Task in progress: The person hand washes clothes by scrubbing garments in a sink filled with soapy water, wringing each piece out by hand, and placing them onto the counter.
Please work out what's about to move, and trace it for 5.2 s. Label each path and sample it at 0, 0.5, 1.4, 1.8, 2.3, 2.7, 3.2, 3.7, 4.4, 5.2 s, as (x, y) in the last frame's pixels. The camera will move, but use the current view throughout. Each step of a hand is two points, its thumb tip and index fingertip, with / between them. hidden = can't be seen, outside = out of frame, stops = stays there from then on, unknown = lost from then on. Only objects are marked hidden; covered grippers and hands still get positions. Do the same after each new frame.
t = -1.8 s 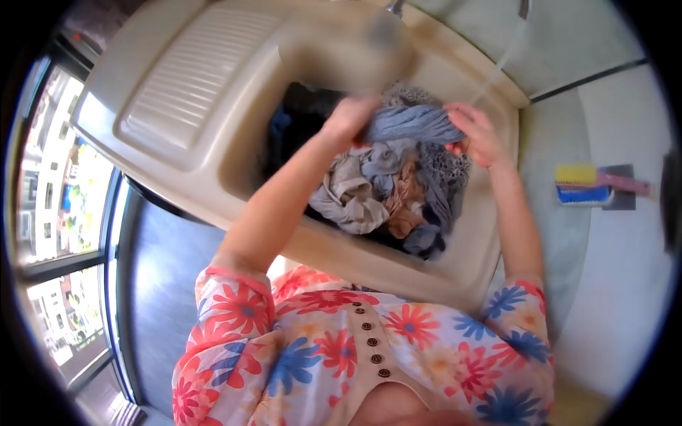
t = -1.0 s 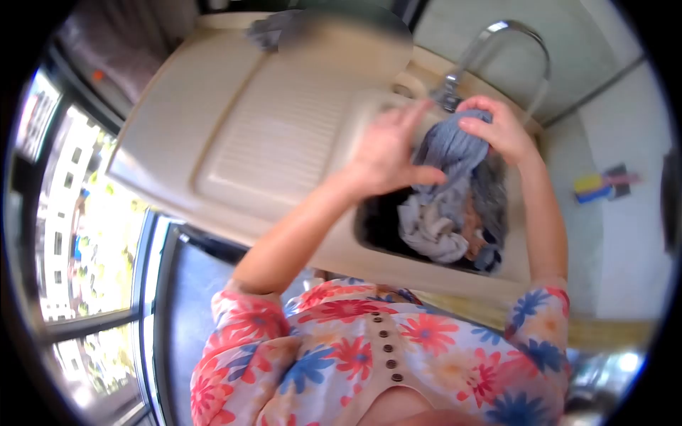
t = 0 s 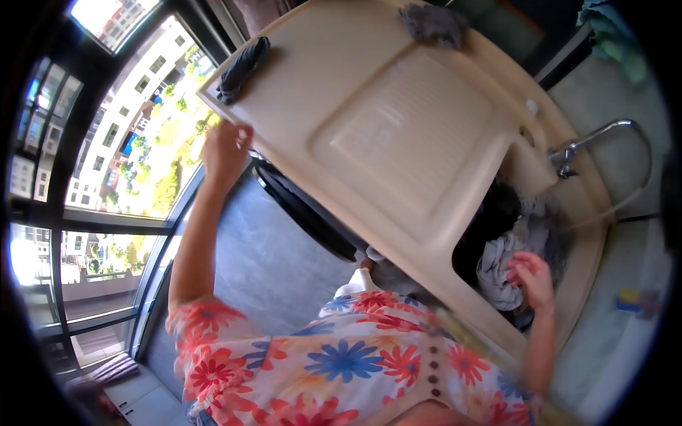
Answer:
light gray garment: (522, 248) (522, 248) (522, 248) (522, 248) (522, 248) (522, 248) (533, 241) (581, 242) (583, 233) (544, 224)
left hand: (246, 135)/(249, 132) (333, 398)/(332, 390) (348, 394)/(347, 388) (373, 400)/(375, 395) (401, 390)/(400, 383) (509, 286)/(511, 283) (529, 253)/(526, 247) (602, 211)/(603, 211) (612, 228)/(609, 220) (533, 203)/(537, 204)
right hand: (518, 265)/(516, 256) (520, 309)/(517, 300) (540, 352)/(539, 345) (536, 354)/(535, 347) (545, 342)/(543, 335) (544, 276)/(545, 268) (550, 266)/(549, 261) (547, 282)/(545, 281) (581, 244)/(580, 231) (550, 229)/(549, 224)

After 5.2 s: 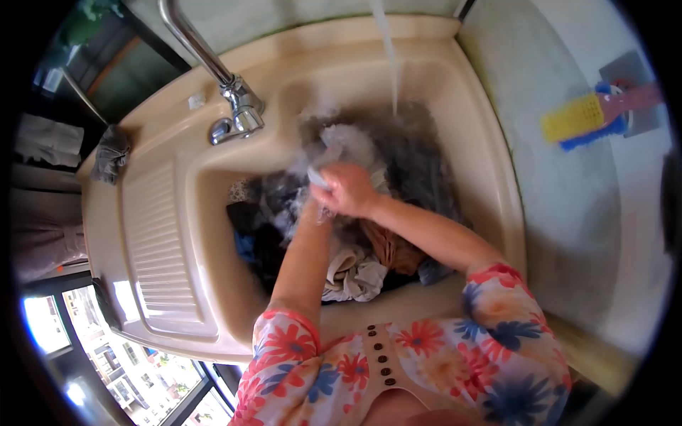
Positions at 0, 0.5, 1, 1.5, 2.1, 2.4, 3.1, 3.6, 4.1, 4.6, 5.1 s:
light gray garment: (343, 158) (359, 157) (359, 154) (359, 162) (380, 171) (373, 166) (357, 170) (381, 194) (381, 220) stops
left hand: (311, 154)/(324, 142) (329, 163)/(311, 151) (319, 160)/(313, 153) (318, 176)/(313, 155) (282, 230)/(285, 215) (287, 210)/(284, 203) (343, 167)/(355, 164) (366, 144)/(370, 144) (349, 145)/(349, 140) (349, 184)/(348, 180) (361, 158)/(360, 152)
right hand: (324, 183)/(324, 174) (400, 180)/(398, 176) (415, 189)/(419, 190) (387, 141)/(392, 139) (468, 103)/(464, 101) (456, 97)/(452, 97) (336, 185)/(346, 180) (413, 221)/(416, 220) (402, 264)/(406, 256) (401, 261)/(408, 253) (400, 256)/(406, 249)

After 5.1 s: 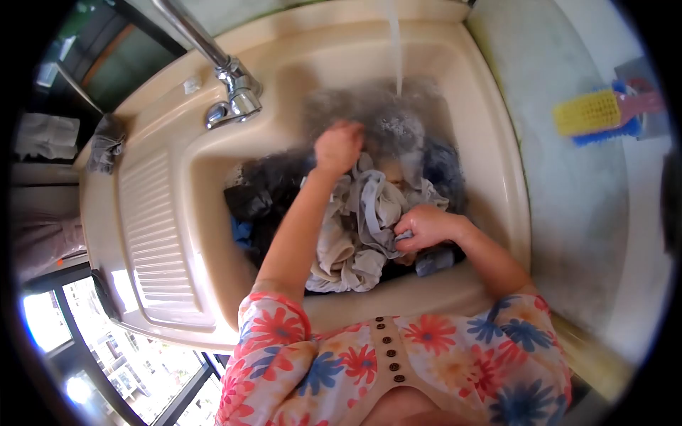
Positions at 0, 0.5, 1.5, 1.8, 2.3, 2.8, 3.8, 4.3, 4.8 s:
light gray garment: (384, 207) (382, 207) (371, 215) (376, 141) (367, 138) (349, 157) (372, 109) (372, 119) (366, 121)
chrome faucet lever: (230, 115) (230, 115) (216, 107) stops
left hand: (362, 144)/(362, 137) (360, 175)/(360, 171) (242, 119)/(252, 123) (345, 147)/(335, 133) (327, 122)/(346, 118) (344, 147)/(351, 141) (327, 126)/(329, 116) (341, 154)/(336, 139) (326, 144)/(326, 139)
right hand: (401, 246)/(408, 239) (400, 247)/(408, 238) (393, 234)/(403, 227) (403, 99)/(403, 95) (360, 133)/(361, 126) (326, 161)/(330, 157) (406, 80)/(409, 78) (414, 124)/(416, 110) (415, 115)/(415, 103)

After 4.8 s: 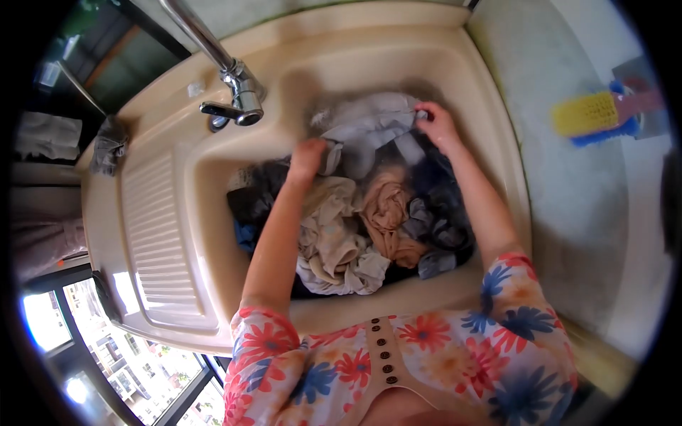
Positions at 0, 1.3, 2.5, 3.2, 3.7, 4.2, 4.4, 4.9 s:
light gray garment: (369, 125) (363, 147) (355, 205) (357, 203) (345, 189) (362, 176) (372, 195) (376, 129)
left hand: (329, 148)/(329, 143) (282, 170)/(278, 161) (271, 243)/(279, 236) (300, 261)/(302, 243) (336, 213)/(330, 201) (368, 159)/(369, 152) (384, 179)/(387, 163) (359, 103)/(353, 93)
right hand: (417, 119)/(417, 107) (441, 100)/(437, 100) (426, 206)/(425, 199) (416, 224)/(413, 216) (400, 179)/(407, 174) (377, 201)/(365, 177) (391, 169)/(369, 143) (380, 110)/(369, 77)

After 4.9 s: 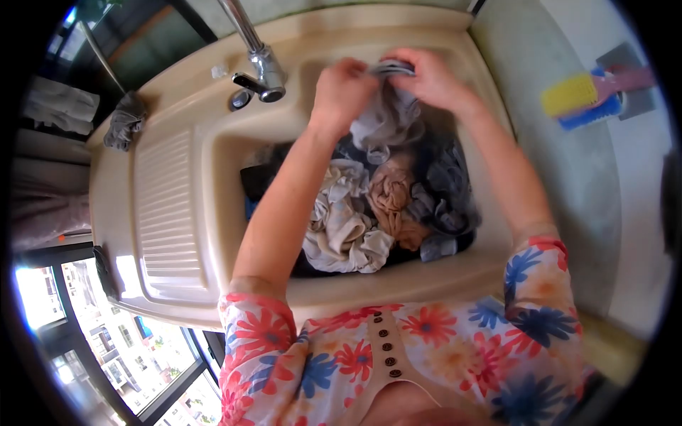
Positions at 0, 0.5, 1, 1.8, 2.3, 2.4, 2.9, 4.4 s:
light gray garment: (386, 109) (379, 136) (340, 144) (346, 146) (379, 119) (377, 115) (384, 104) (398, 93)
left hand: (372, 85)/(367, 77) (373, 147)/(367, 139) (347, 122)/(357, 119) (347, 121)/(360, 120) (359, 133)/(347, 120) (358, 126)/(347, 120) (341, 105)/(347, 104) (365, 162)/(350, 128)
right hand: (390, 92)/(381, 65) (397, 136)/(392, 128) (348, 133)/(346, 123) (334, 164)/(328, 159) (408, 121)/(407, 110) (409, 119)/(409, 113) (416, 82)/(415, 80) (405, 78)/(397, 65)

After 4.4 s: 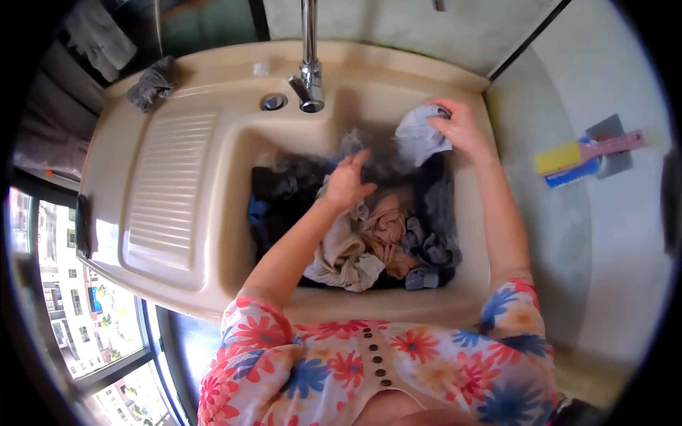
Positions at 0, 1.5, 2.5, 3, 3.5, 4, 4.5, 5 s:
light gray garment: (420, 134) (359, 196) (369, 191) (372, 190) (365, 193) (353, 187) (372, 228) (387, 262)
left hand: (375, 188)/(368, 156) (372, 193)/(382, 192) (380, 189)/(370, 191) (383, 191)/(382, 197) (380, 221)/(376, 203) (338, 172)/(353, 165) (391, 220)/(390, 216) (416, 273)/(413, 268)
right hand: (429, 123)/(425, 111) (366, 163)/(360, 155) (367, 146)/(365, 134) (363, 156)/(366, 149) (349, 164)/(350, 157) (354, 182)/(362, 173) (355, 192)/(345, 192) (335, 238)/(336, 236)

